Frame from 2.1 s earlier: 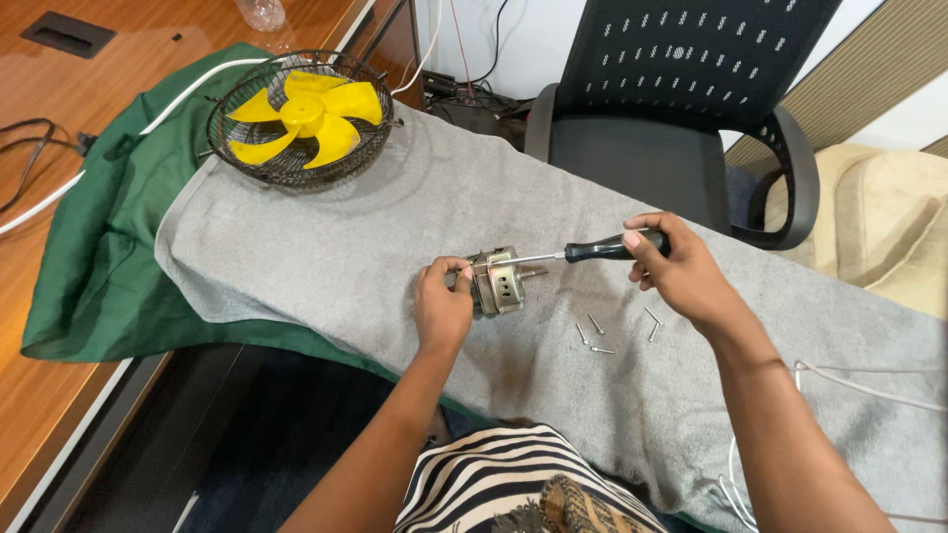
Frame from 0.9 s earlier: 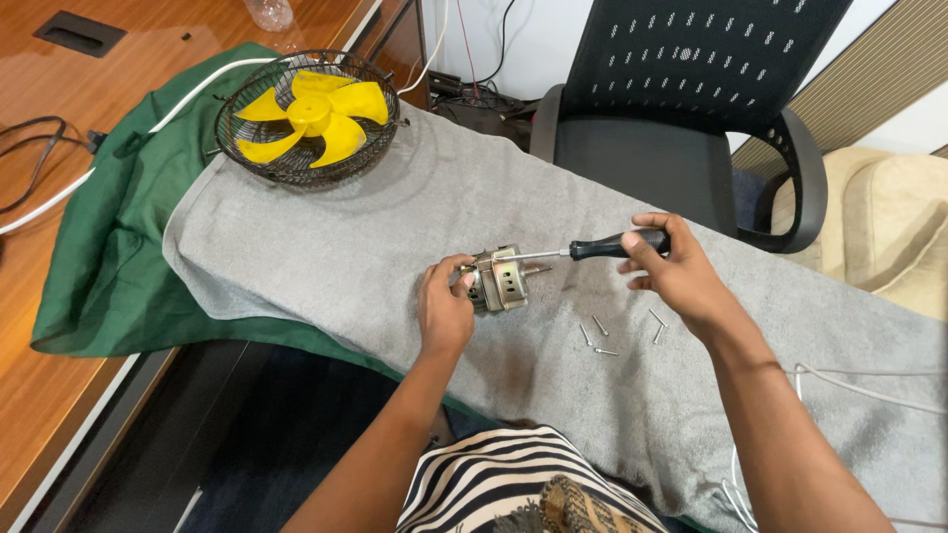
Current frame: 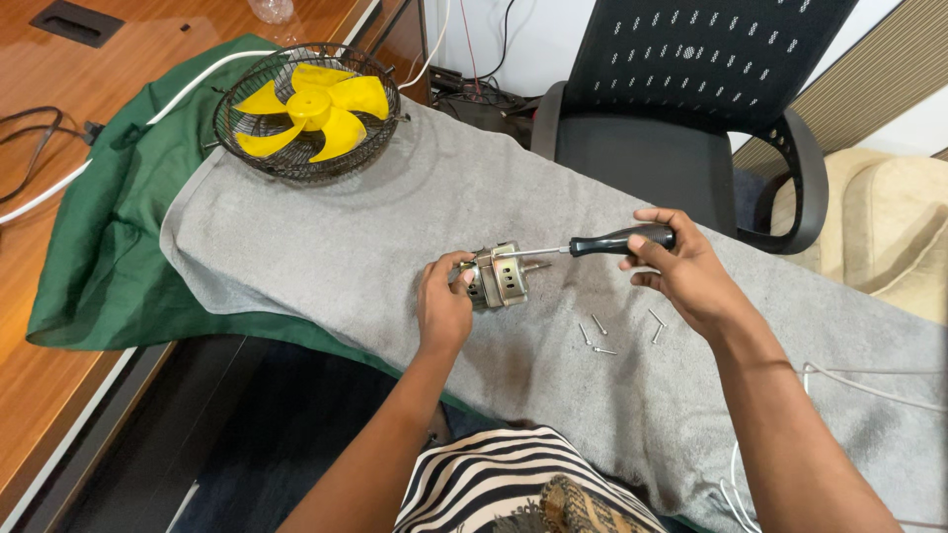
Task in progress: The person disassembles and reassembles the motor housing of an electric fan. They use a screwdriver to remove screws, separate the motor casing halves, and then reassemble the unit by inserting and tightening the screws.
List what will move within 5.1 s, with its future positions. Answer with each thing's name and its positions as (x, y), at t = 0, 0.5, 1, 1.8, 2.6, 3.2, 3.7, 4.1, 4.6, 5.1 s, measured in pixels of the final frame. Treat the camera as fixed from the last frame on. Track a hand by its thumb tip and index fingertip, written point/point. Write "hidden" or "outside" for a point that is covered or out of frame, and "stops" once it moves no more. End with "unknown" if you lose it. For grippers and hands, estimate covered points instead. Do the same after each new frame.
metal fan motor: (498, 277) (498, 276) (497, 275) (498, 276) (498, 276) (496, 275) (498, 277) (496, 279) (495, 289) (506, 256)
black-handled screwdriver: (590, 244) (591, 247) (591, 249) (591, 249) (591, 249) (592, 250) (599, 246) (623, 226) (591, 271) (580, 260)
left hand: (467, 275)/(470, 259) (468, 276)/(471, 259) (467, 277)/(470, 260) (466, 276)/(471, 259) (467, 275)/(472, 258) (504, 282)/(473, 252) (506, 284)/(478, 253) (501, 290)/(473, 257) (506, 314)/(459, 279) (515, 354)/(462, 322)
right hand: (633, 237)/(635, 222) (631, 239)/(632, 228) (636, 232)/(632, 234) (631, 235)/(632, 234) (630, 245)/(634, 235) (630, 243)/(626, 247) (648, 225)/(641, 240) (647, 242)/(655, 233) (619, 301)/(630, 284) (614, 340)/(621, 329)

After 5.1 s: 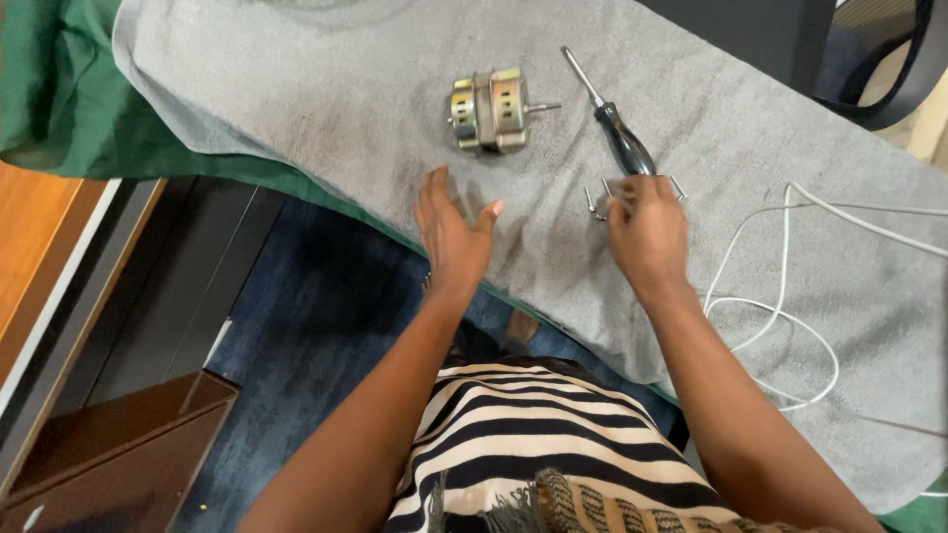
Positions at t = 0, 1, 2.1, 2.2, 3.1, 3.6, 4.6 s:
long silver screw: (607, 188) (538, 149) (445, 89) (451, 90) (533, 82) (534, 87) (544, 87)
left hand: (499, 209)/(440, 166) (520, 151)/(522, 155) (399, 85)/(373, 78) (401, 89)/(372, 79) (504, 60)/(475, 54) (510, 60)/(480, 56) (518, 70)/(485, 64)
right hand: (615, 200)/(626, 188) (554, 166)/(557, 150) (414, 92)/(427, 80) (433, 83)/(437, 90) (527, 70)/(538, 50) (528, 68)/(537, 56) (535, 83)/(542, 69)

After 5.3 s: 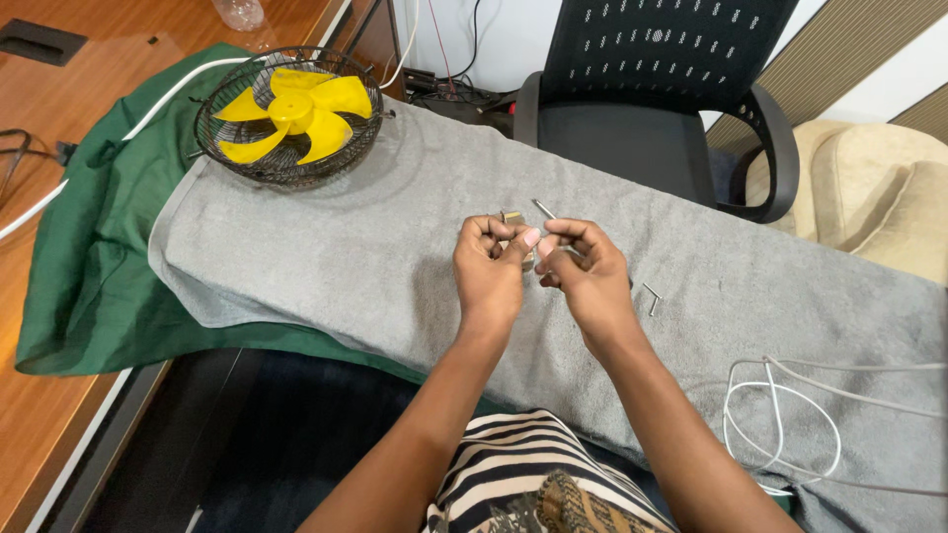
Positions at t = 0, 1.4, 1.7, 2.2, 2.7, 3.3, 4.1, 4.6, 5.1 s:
left hand: (534, 231)/(509, 231) (533, 235)/(538, 237) (539, 232)/(547, 235) (536, 246)/(551, 233) (536, 244)/(540, 248) (540, 230)/(549, 232) (531, 237)/(540, 237) (531, 241)/(540, 241) (535, 244)/(538, 246)
right hand: (551, 238)/(548, 230) (545, 246)/(528, 259) (546, 245)/(534, 256) (550, 244)/(542, 250) (556, 254)/(541, 261) (555, 242)/(541, 248) (539, 248)/(532, 252) (539, 252)/(528, 259) (543, 252)/(526, 262)

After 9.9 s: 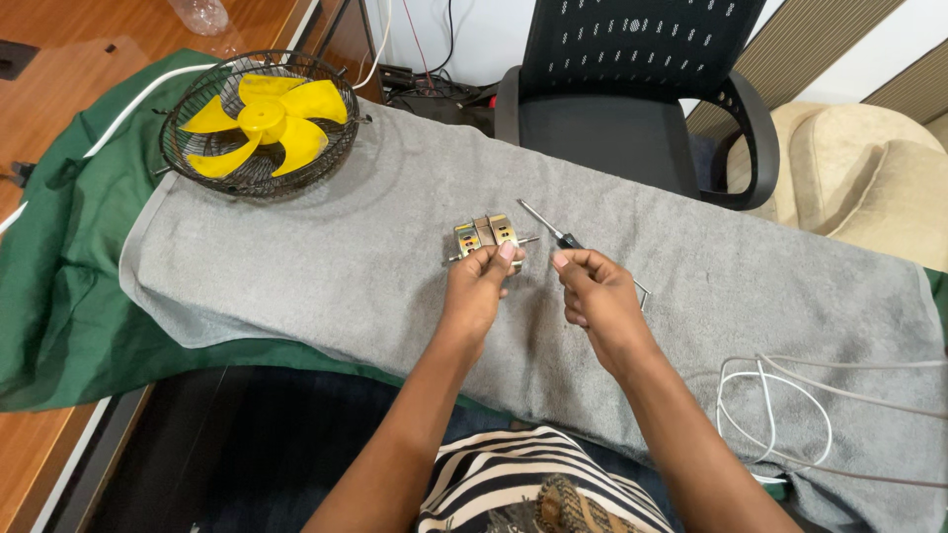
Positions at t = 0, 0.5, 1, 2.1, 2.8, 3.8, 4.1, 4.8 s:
long silver screw: (558, 255) (538, 284) (551, 265) hidden hidden hidden hidden (541, 221)
left hand: (510, 245)/(524, 254) (486, 261)/(501, 272) (425, 301)/(432, 283) (446, 238)/(451, 261) (444, 225)/(443, 251) (450, 242)/(448, 260) (436, 246)/(438, 262) (479, 231)/(468, 220)
right hand: (556, 258)/(551, 264) (550, 283)/(532, 282) (557, 265)/(547, 270) (521, 225)/(529, 241) (523, 216)/(528, 238) (521, 242)/(528, 261) (558, 244)/(544, 245) (541, 199)/(539, 214)

